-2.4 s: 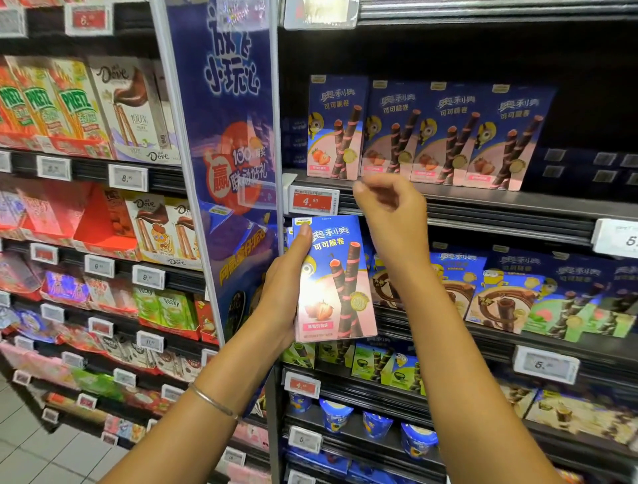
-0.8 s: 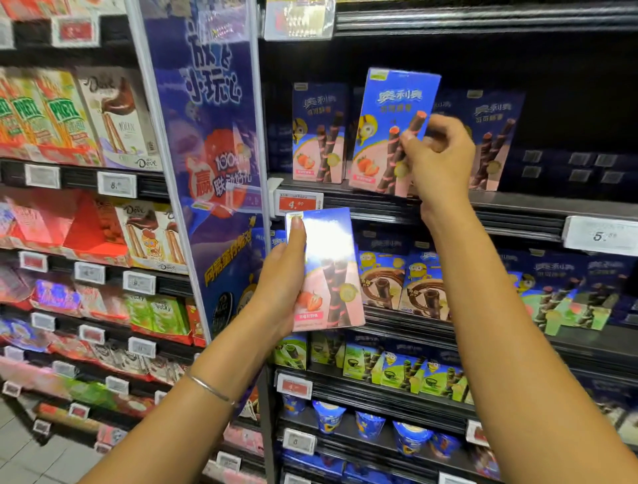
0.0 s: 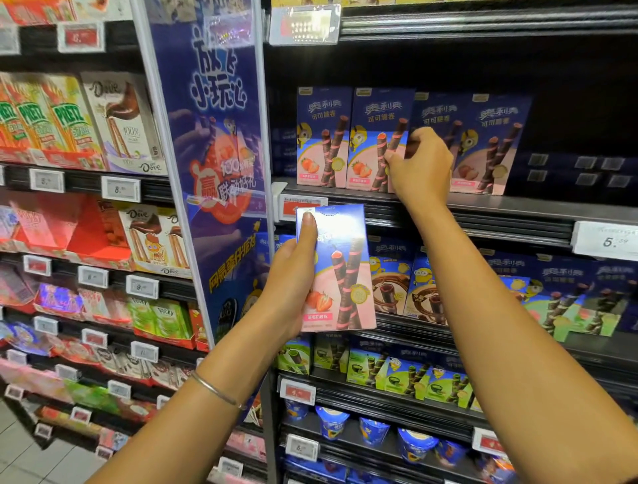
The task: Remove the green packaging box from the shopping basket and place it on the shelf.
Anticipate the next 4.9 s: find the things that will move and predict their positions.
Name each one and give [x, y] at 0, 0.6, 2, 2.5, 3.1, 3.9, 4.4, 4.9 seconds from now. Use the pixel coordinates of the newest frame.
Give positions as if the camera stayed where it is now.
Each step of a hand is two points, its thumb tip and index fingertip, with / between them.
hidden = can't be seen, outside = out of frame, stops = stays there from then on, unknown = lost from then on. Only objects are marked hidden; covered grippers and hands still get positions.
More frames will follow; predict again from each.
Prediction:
pink and blue strawberry wafer roll box: [379, 140] [378, 140] [363, 152] stops
pink and blue strawberry wafer roll box: [337, 267] [334, 270] [428, 148] [444, 145] [436, 143] stops
pink and blue strawberry wafer roll box: hidden hidden [337, 248] [342, 245] [351, 246] [418, 175] [514, 139] [502, 148]
left hand: [311, 215]/[330, 245] [305, 214]/[325, 252] [310, 222]/[323, 232] [315, 218]/[327, 229] [325, 219]/[335, 232] [383, 147]/[394, 161] [355, 135]/[293, 108] [348, 148]/[286, 128]
right hand: [394, 150]/[406, 139] [393, 146]/[413, 130] [435, 153]/[456, 133] [451, 138]/[477, 123] [444, 143]/[469, 135] [438, 176]/[453, 153] [530, 142]/[544, 126] [521, 145]/[535, 138]

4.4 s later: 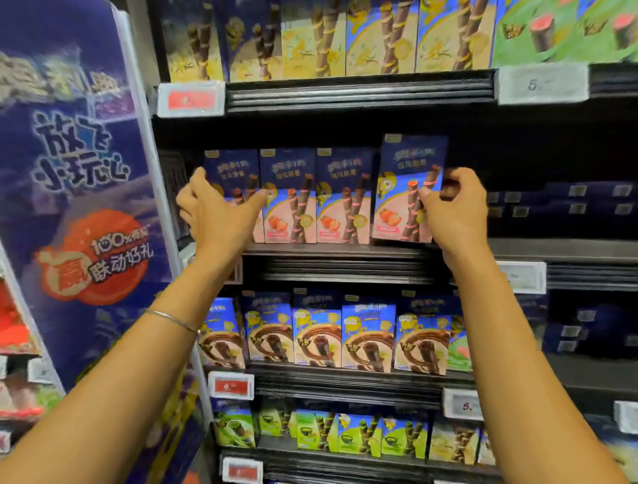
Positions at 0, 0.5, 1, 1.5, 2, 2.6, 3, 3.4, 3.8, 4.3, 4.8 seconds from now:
pink and blue strawberry wafer roll box: [409, 189] [403, 196] [404, 195] [403, 195] [403, 195] [401, 216] [401, 216] hidden hidden hidden hidden
left hand: [264, 193]/[200, 170] [263, 204]/[200, 188] [270, 211]/[217, 195] [272, 205]/[219, 194] [273, 205]/[224, 198] [239, 181]/[212, 181] [358, 415]/[352, 396] outside outside outside outside
right hand: [424, 190]/[434, 175] [420, 192]/[431, 184] [415, 195]/[429, 188] [406, 199]/[419, 197] [405, 199]/[414, 201] [439, 194]/[435, 199] [519, 410]/[496, 408] outside outside outside outside

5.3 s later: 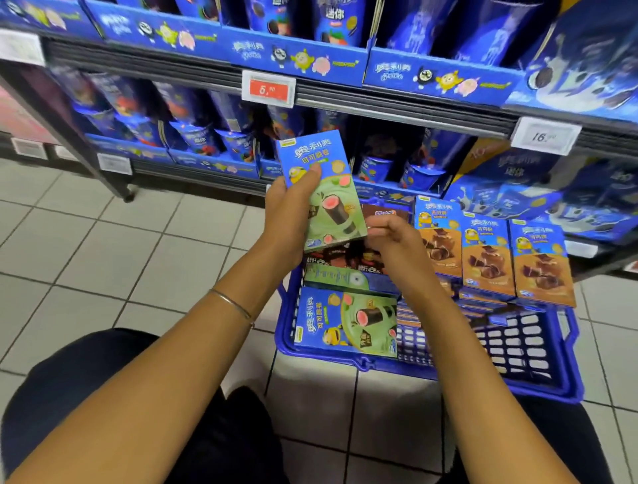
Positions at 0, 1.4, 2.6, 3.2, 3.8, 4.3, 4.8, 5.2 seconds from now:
green and blue wafer roll box: [321, 192] [321, 167] [363, 218] hidden hidden hidden hidden hidden
green and blue wafer roll box: [349, 279] [424, 205] [353, 151] [361, 161] [348, 182] hidden hidden hidden
green and blue wafer roll box: [347, 321] [347, 321] [342, 313] [449, 196] [395, 180] [372, 161] [381, 166] [363, 144]
green and blue wafer roll box: hidden hidden hidden [349, 300] [349, 300] [349, 300] [339, 292] [396, 263]
left hand: [320, 172]/[320, 178] [280, 121]/[321, 145] [327, 131]/[343, 143] [345, 124]/[343, 140] [349, 139]/[357, 194] [368, 144]/[362, 160] [381, 146]/[373, 163] [342, 118]/[370, 133]
right hand: [372, 231]/[363, 225] [446, 193]/[434, 194] [336, 317]/[345, 296] [468, 194]/[459, 207] [413, 181]/[401, 182] [362, 255]/[356, 266] [344, 304]/[345, 285] [414, 225]/[413, 227]

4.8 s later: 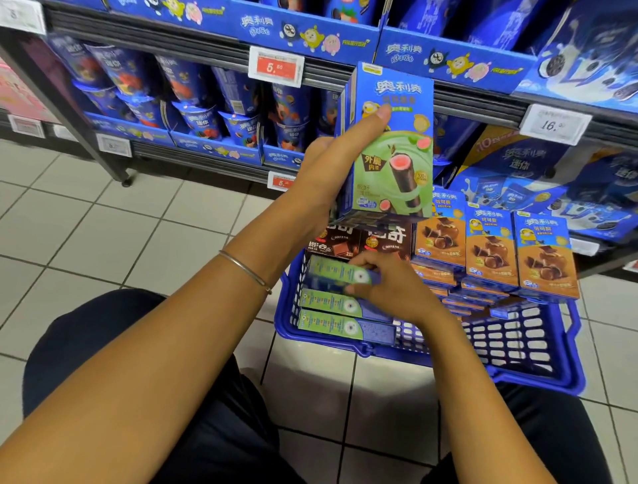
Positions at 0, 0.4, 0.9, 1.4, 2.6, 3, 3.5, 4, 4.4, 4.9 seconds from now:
green and blue wafer roll box: [391, 142] [374, 116] [352, 126] [296, 46] hidden hidden hidden hidden hidden hidden
green and blue wafer roll box: [342, 273] [403, 243] [430, 116] outside hidden hidden hidden hidden hidden hidden
left hand: [392, 117]/[381, 142] [353, 88]/[380, 108] [346, 89]/[374, 114] outside/[353, 60] unknown
right hand: [346, 289]/[347, 270] [420, 207]/[419, 210] [448, 122]/[424, 123] [376, 20]/[372, 39] unknown

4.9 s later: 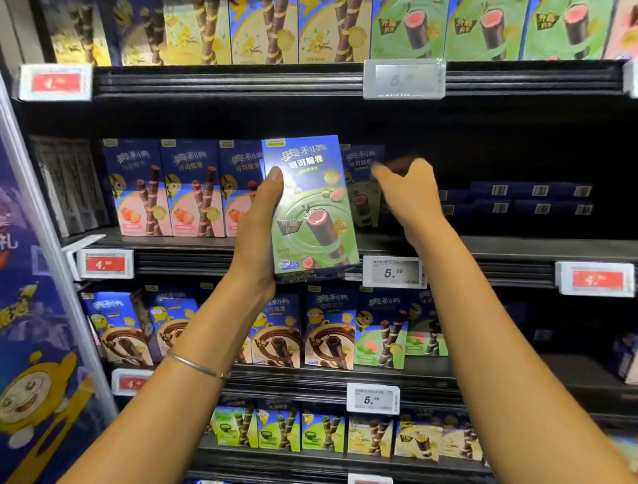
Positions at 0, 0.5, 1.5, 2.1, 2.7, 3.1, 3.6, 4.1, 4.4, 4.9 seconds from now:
green and blue wafer roll box: hidden [324, 281] hidden hidden hidden hidden [320, 206] [332, 189] [339, 187] [331, 183]
green and blue wafer roll box: hidden [270, 194] [303, 200] [310, 198] [314, 200] [336, 204] [377, 198] [471, 191] [471, 189] [456, 187]
green and blue wafer roll box: [310, 205] [318, 207] [425, 189] [409, 186] [408, 186] [421, 168] stops
left hand: [276, 175]/[303, 179] [259, 169]/[313, 184] [285, 162]/[286, 186] [291, 162]/[292, 184] [295, 162]/[296, 184] [320, 167]/[315, 186] [306, 169]/[322, 186] [295, 156]/[310, 171] [300, 154]/[316, 171] [293, 150]/[309, 167]
right hand: [376, 163]/[383, 171] [327, 193]/[339, 219] [440, 198]/[449, 193] [420, 195]/[433, 185] [426, 200]/[437, 196] [370, 175]/[370, 186] [388, 197]/[388, 192] [476, 193]/[496, 174] [483, 199]/[505, 186] [463, 198]/[478, 174]

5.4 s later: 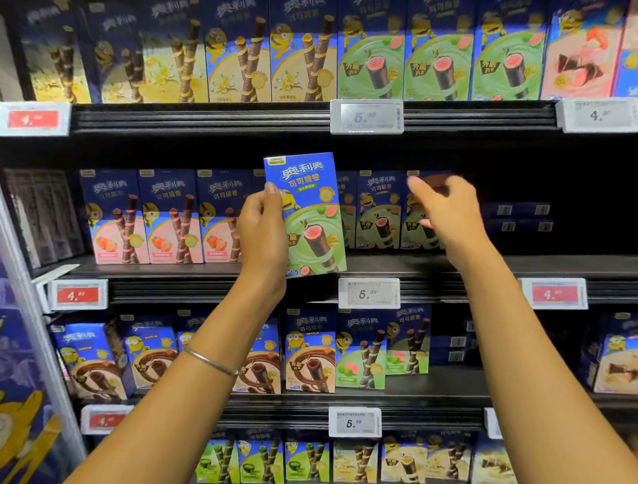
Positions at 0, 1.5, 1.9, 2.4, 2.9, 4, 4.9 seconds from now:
green and blue wafer roll box: [307, 215] [334, 211] [334, 211] [333, 225] [333, 225] hidden hidden
left hand: [269, 186]/[286, 202] [302, 217]/[282, 177] [302, 218]/[282, 177] [315, 209]/[286, 165] [334, 400]/[317, 370] outside outside
right hand: [413, 181]/[419, 184] [355, 211]/[358, 220] [354, 204]/[359, 209] [367, 208]/[377, 210] [444, 358]/[436, 349] outside outside

